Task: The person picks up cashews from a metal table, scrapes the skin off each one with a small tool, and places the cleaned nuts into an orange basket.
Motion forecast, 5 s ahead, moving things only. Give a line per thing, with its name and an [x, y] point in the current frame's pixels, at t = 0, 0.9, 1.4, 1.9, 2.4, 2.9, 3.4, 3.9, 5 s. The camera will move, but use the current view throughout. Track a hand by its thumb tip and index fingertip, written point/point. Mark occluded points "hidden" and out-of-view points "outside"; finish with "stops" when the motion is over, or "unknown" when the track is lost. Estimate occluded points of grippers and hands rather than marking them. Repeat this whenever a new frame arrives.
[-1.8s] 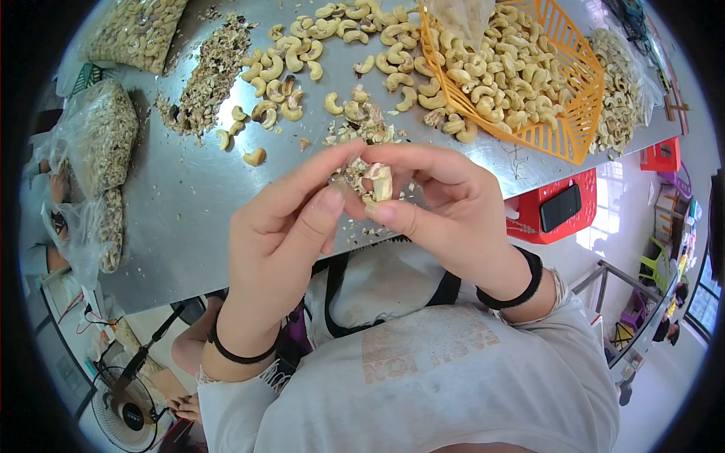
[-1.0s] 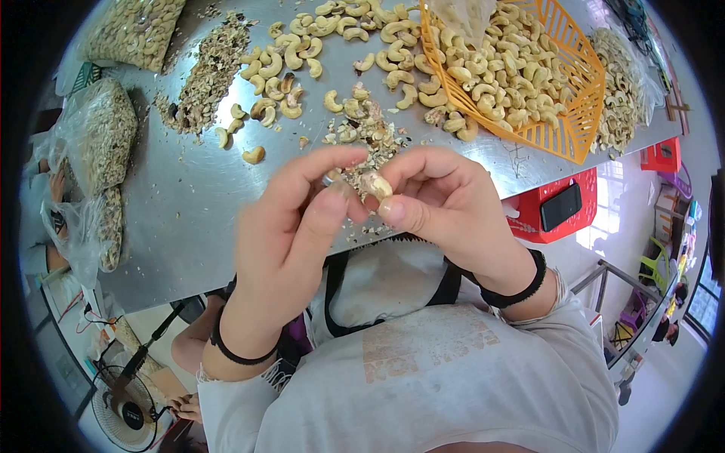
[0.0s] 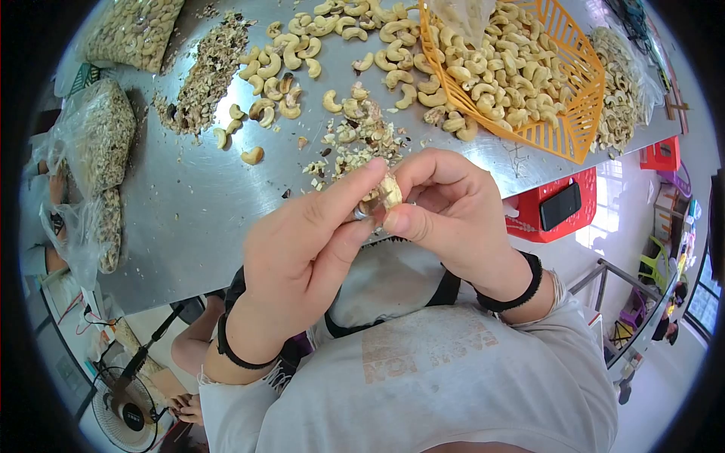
small wooden-handled knife: [361, 211] [359, 220] [354, 226] [358, 230] [354, 224] [356, 227] [359, 229] [358, 236] [349, 226]
whole pale cashew: [390, 190] [385, 210] [382, 216] [388, 214] [384, 217] [383, 219] [388, 216] [392, 220] [383, 219]
left hand: [360, 223]/[375, 161] [356, 229]/[377, 173] [357, 240]/[382, 184] [354, 247]/[376, 184] [350, 237]/[373, 184] [348, 238]/[375, 188] [351, 242]/[381, 190] [357, 252]/[371, 196] [354, 243]/[370, 178]
right hand: [387, 223]/[391, 200] [383, 240]/[392, 215] [382, 239]/[394, 216] [386, 240]/[396, 211] [386, 240]/[390, 217] [386, 239]/[390, 217] [391, 232]/[391, 209] [398, 241]/[395, 217] [401, 237]/[379, 217]

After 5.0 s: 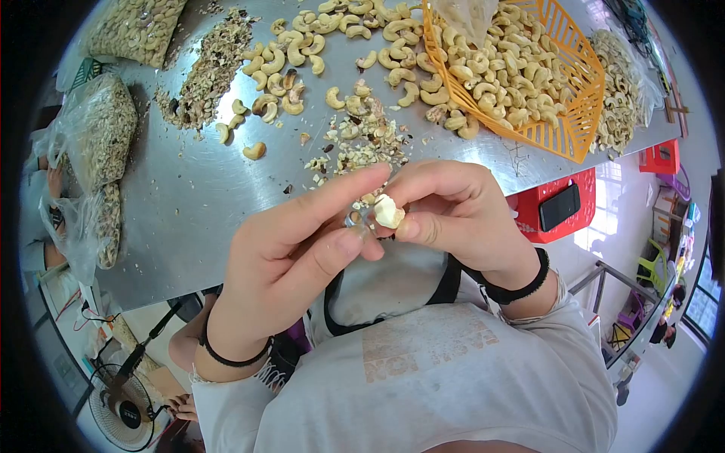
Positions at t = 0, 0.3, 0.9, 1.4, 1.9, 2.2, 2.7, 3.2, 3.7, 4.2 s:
small wooden-handled knife: [353, 219] [355, 216] [357, 215] [350, 200] [280, 159] [259, 143] [262, 149] [211, 135] [233, 105] [225, 120]
whole pale cashew: [387, 212] [390, 208] [391, 195] [390, 191] hidden hidden hidden hidden hidden hidden
handful of split cashews: [238, 114] [238, 114] [238, 114] [238, 114] [238, 114] [238, 114] [238, 114] [238, 114] [219, 100] hidden
left hand: [358, 235]/[374, 172] [364, 237]/[374, 170] [360, 235]/[374, 170] [334, 201]/[361, 169] [285, 162]/[303, 134] [259, 154]/[271, 129] [262, 161]/[273, 135] [227, 137]/[209, 108] [243, 114]/[228, 99] [233, 124]/[223, 115]
right hand: [405, 230]/[383, 210] [401, 227]/[386, 200] [398, 208]/[393, 184] [400, 208]/[398, 182] [543, 97]/[566, 72] [546, 416]/[544, 439] [604, 380]/[543, 427] [412, 345]/[385, 324] [375, 282]/[361, 263] [369, 248]/[357, 229]

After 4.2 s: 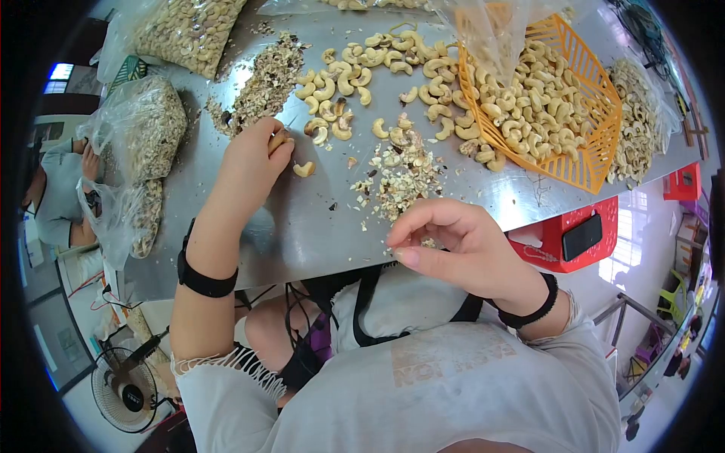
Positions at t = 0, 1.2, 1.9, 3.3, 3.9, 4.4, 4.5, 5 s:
small wooden-handled knife: [279, 138] [372, 214] [290, 157] [277, 119] [310, 136] [368, 200] [368, 177] [333, 100]
handful of split cashews: hidden [392, 225] [403, 227] [415, 227] [417, 234] [412, 227] [414, 229] [432, 236]
left hand: [286, 143]/[277, 133] [385, 227]/[384, 202] [305, 166]/[296, 161] [291, 116]/[278, 101] [321, 143]/[316, 129] [390, 213]/[386, 205] [388, 191]/[383, 179] [347, 104]/[333, 92]
right hand: [406, 260]/[397, 244] [403, 184]/[367, 205] [404, 199]/[391, 219] [414, 200]/[402, 215] [412, 200]/[400, 226] [410, 191]/[389, 211] [411, 191]/[390, 210] [420, 190]/[429, 232]

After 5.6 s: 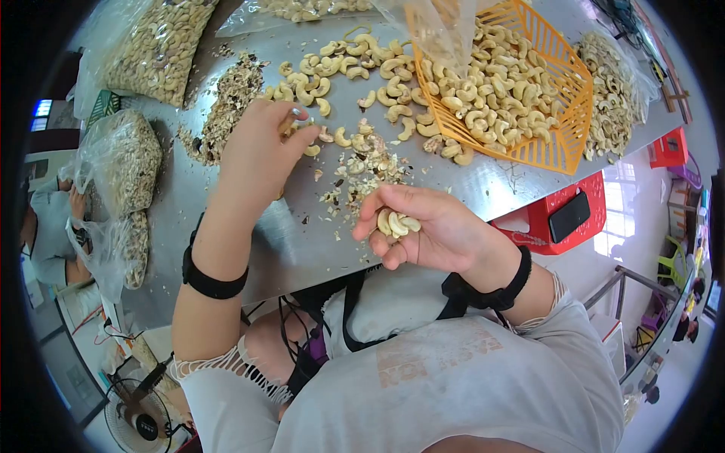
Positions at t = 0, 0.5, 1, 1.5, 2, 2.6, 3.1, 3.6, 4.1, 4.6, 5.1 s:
small wooden-handled knife: [294, 125] [322, 157] [296, 131] [293, 124] [391, 181] [402, 212] [133, 243] [65, 296] [101, 252] [146, 239] [150, 227]
handful of split cashews: [397, 223] [397, 220] [400, 228] [402, 225] [451, 209] [429, 227] [420, 216] [433, 217] [464, 183] hidden hidden
dark-spotted cashew piece: hidden hidden [310, 128] [305, 121] hidden hidden [151, 228] hidden hidden hidden hidden
left hand: [309, 128]/[295, 118] [346, 177]/[333, 167] [309, 134]/[299, 114] [308, 130]/[297, 114] [422, 191]/[422, 172] [403, 216]/[403, 196] [145, 235]/[145, 239] [62, 281]/[67, 286] [103, 228]/[112, 219] [138, 208]/[146, 196] [147, 192]/[154, 185]
right hand: [392, 182]/[370, 211] [393, 183]/[372, 209] [387, 194]/[384, 225] [390, 192]/[387, 220] [448, 163]/[428, 189] [426, 169]/[392, 180] [413, 178]/[395, 195] [427, 178]/[408, 193] [487, 129]/[425, 132] [587, 127]/[589, 150] [644, 93]/[633, 83]

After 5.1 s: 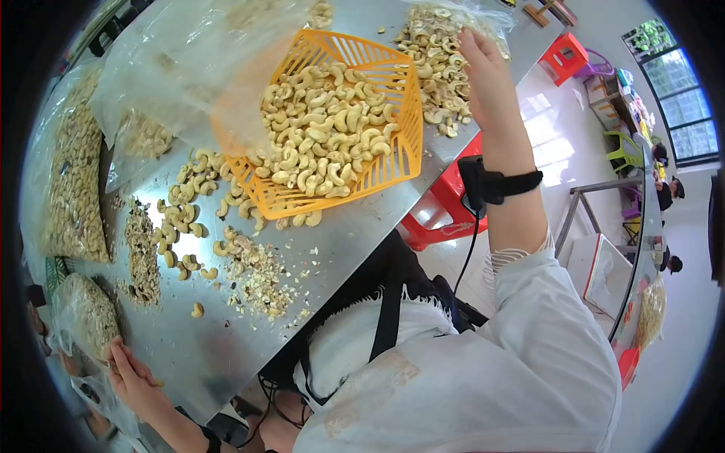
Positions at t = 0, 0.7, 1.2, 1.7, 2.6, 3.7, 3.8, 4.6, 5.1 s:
small wooden-handled knife: [127, 369] [134, 361] [139, 353] [139, 352] [189, 321] [190, 317] [190, 317] [167, 338] [184, 342]
golden cashew: [197, 310] [197, 310] [197, 310] [197, 310] [197, 308] [200, 308] [199, 308] [187, 317] [225, 333]
left hand: [113, 346]/[116, 338] [135, 351]/[138, 342] [140, 342]/[146, 341] [143, 341]/[145, 332] [197, 324]/[186, 315] [196, 319]/[186, 315] [197, 320]/[187, 317] [176, 324]/[179, 323] [205, 341]/[206, 338]
right hand: [468, 34]/[459, 31] outside outside outside unknown

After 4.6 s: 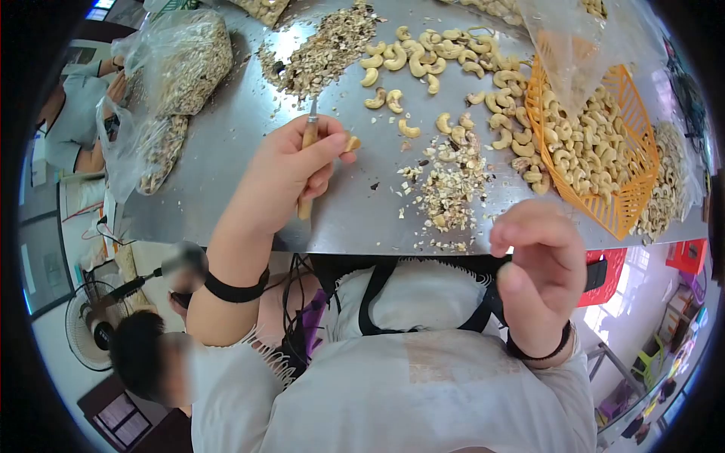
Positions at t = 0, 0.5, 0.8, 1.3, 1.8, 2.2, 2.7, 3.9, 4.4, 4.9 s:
small wooden-handled knife: [309, 142] [393, 173] [488, 196] [439, 155] [398, 71] [437, 63] [432, 66] [484, 207] [484, 207] [497, 228]
golden cashew: [351, 144] [446, 208] [539, 216] [676, 198] hidden hidden hidden hidden hidden hidden
whole pale cashew: hidden hidden hidden hidden hidden [443, 58] [448, 66] [526, 207] [526, 213] [526, 218]
left hand: [344, 138]/[343, 141] [435, 200]/[420, 194] [513, 226]/[517, 202] [468, 170]/[467, 162] [420, 82]/[413, 79] [449, 78]/[440, 55] [446, 79]/[430, 67] [491, 217]/[489, 175] [485, 215]/[497, 175] [489, 235]/[506, 178]
right hand: [496, 283]/[516, 239] [456, 227]/[451, 209] [560, 213]/[541, 210] [680, 204]/[680, 199] [661, 220]/[658, 206] [628, 222]/[627, 206] [598, 221]/[596, 205] [523, 212]/[504, 184] [529, 222]/[510, 196] [520, 240]/[523, 194]

